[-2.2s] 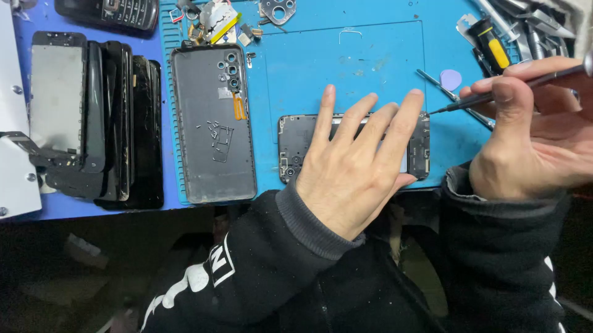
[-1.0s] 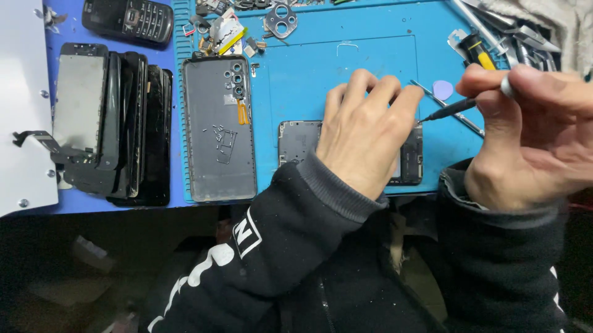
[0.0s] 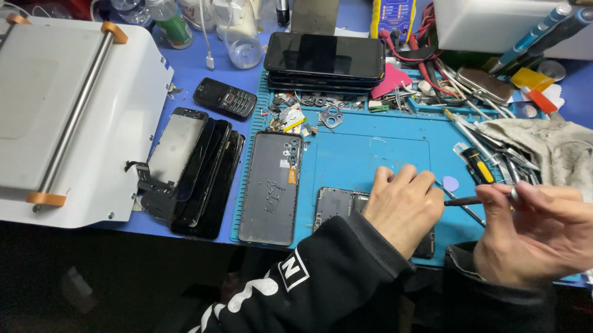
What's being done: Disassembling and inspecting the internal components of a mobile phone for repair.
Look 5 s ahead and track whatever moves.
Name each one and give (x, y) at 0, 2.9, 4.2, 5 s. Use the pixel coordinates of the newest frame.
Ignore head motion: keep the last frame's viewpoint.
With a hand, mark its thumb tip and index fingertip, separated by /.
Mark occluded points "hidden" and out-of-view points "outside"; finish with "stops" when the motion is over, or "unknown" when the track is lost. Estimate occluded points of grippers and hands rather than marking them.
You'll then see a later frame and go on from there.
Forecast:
opened smartphone body: (374, 223) (384, 224) (394, 202) (394, 199)
dark gray precision screwdriver: (475, 200) (515, 206) (494, 204) (494, 204)
silver metal pry tool: (463, 206) (463, 206) (531, 228) (540, 237)
small black plastic speaker cover: (426, 243) (428, 231) hidden hidden
left hand: (429, 207)/(427, 206) (367, 263)/(361, 195) (428, 210)/(433, 200) (426, 210)/(442, 200)
right hand: (491, 184)/(530, 193) (521, 219)/(518, 204) (526, 229)/(500, 232) (509, 216)/(504, 226)

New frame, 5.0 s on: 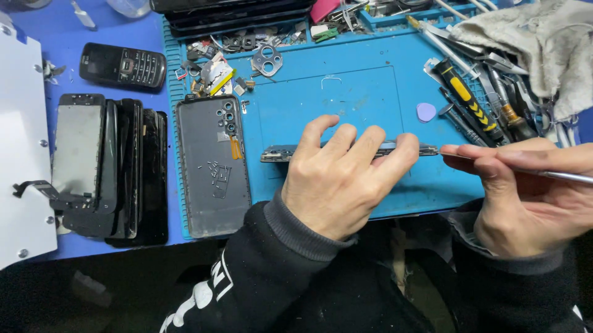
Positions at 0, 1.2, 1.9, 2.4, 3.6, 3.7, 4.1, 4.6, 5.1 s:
opened smartphone body: (349, 152) (356, 158) (353, 154) (362, 157) (360, 161) (356, 171) (347, 190) stops
silver metal pry tool: (528, 170) (515, 197) (555, 169) (550, 175) (567, 245) (555, 197) (512, 173) (498, 189) (507, 188)
small black plastic speaker cover: hidden hidden hidden hidden (432, 158) (422, 164) (404, 184) (404, 184) (386, 195)
left hand: (389, 159)/(407, 142) (398, 164)/(403, 154) (395, 156)/(411, 144) (401, 160)/(417, 140) (404, 168)/(415, 150) (395, 180)/(406, 162) (384, 216)/(386, 195) (399, 225)/(391, 190) (398, 239)/(359, 169)
right hand: (488, 144)/(483, 156) (462, 163)/(461, 156) (500, 143)/(524, 154) (496, 154)/(533, 160) (533, 185)/(549, 185) (532, 164)/(551, 172) (472, 166)/(489, 161) (457, 186)/(466, 186) (491, 177)/(493, 176)

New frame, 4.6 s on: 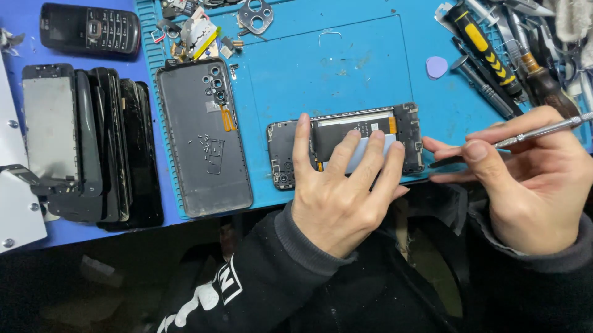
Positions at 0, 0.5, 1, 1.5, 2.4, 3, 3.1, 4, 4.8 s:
opened smartphone body: (345, 146) (345, 149) (343, 147) (343, 147) (343, 147) (335, 147) (334, 148) (313, 146) (300, 144)
silver metal pry tool: (519, 139) (528, 137) (522, 129) (516, 133) (505, 134) (501, 125) (502, 123) (396, 185) (350, 207)
small black plastic speaker cover: (410, 138) (389, 151) (386, 160) (353, 86) (340, 78) stops
left hand: (402, 184)/(396, 145) (401, 199)/(360, 122) (401, 191)/(380, 82) (374, 92)/outside (324, 133)/(319, 81) (287, 191)/(270, 124) (289, 182)/(270, 149) (287, 169)/(254, 130) (263, 155)/(247, 126)
right hand: (473, 137)/(483, 136) (513, 126)/(514, 124) (495, 114)/(504, 119) (490, 122)/(504, 118) (483, 123)/(490, 121) (508, 126)/(486, 124) (510, 122)/(483, 125) (348, 163)/(376, 175) (296, 172)/(311, 187)

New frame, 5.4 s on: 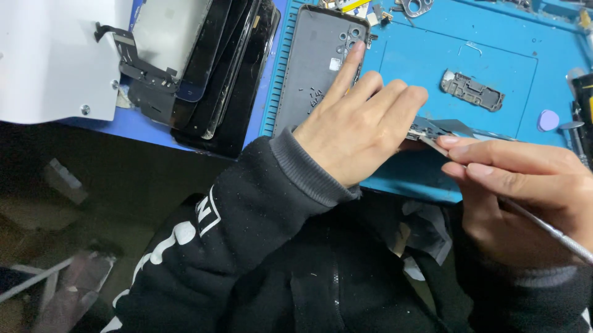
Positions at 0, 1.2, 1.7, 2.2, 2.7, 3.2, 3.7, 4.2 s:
opened smartphone body: (440, 130) (466, 143) (471, 138) (475, 137) (469, 135) (475, 139) (477, 137) (492, 140)
silver metal pry tool: (514, 205) (484, 246) (547, 181) (526, 211) (529, 204) (505, 241) (460, 240) (537, 250)
left hand: (405, 123)/(414, 89) (398, 120)/(415, 90) (394, 112)/(412, 87) (398, 118)/(414, 90) (398, 123)/(416, 92) (400, 118)/(417, 86) (400, 122)/(419, 85) (407, 114)/(431, 87)
right hand: (452, 156)/(469, 174) (429, 179)/(444, 174) (530, 186)/(537, 187) (472, 151)/(475, 183) (466, 151)/(470, 172) (454, 179)/(459, 189) (435, 181)/(445, 188) (484, 187)/(501, 195)

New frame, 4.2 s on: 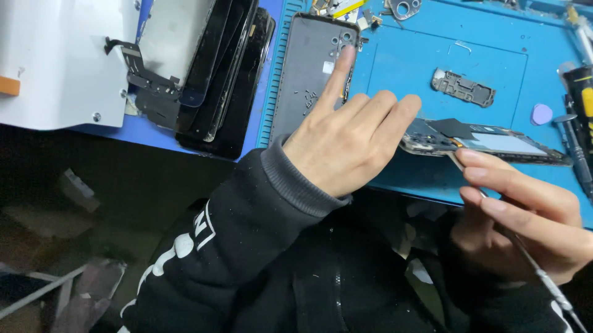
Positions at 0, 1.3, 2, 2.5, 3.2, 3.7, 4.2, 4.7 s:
opened smartphone body: (473, 141) (506, 150) (511, 170) (567, 177) (584, 209) outside outside (562, 192)
silver metal pry tool: (519, 245) outside outside outside outside outside (584, 307) (575, 266)
left hand: (387, 118)/(407, 92) (456, 136)/(500, 125) (460, 158)/(515, 145) (526, 170)/(581, 158) (577, 218)/outside outside outside (541, 207)/(564, 140)
right hand: (466, 185)/(483, 192) outside (590, 200)/(542, 184) unknown

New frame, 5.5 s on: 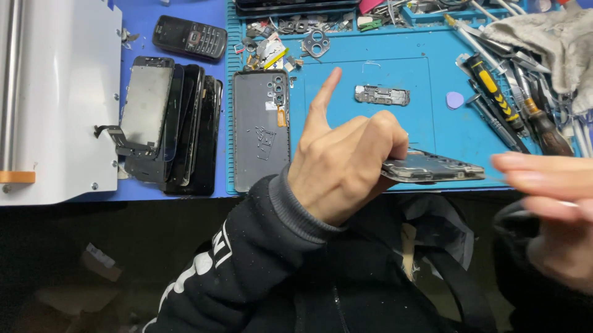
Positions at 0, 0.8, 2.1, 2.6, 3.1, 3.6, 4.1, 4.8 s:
opened smartphone body: (428, 166) (442, 169) (407, 168) (406, 168) (396, 163) (390, 169) (393, 166) (406, 156)
silver metal pry tool: (570, 203) (559, 197) (537, 211) (537, 208) (532, 198) (523, 199) (526, 198) (579, 139)
left hand: (386, 137)/(392, 140) (421, 154)/(426, 135) (411, 215)/(430, 144) (441, 218)/(444, 128) (465, 213)/(463, 134) (454, 211)/(455, 149) (461, 208)/(466, 133) (433, 205)/(391, 115)
right hand: (546, 202)/(556, 191) (557, 187)/(535, 182) (499, 187)/(526, 198) (497, 190)/(524, 199) (487, 180)/(509, 197) (482, 178)/(503, 189) (487, 177)/(504, 192) (537, 129)/(565, 135)

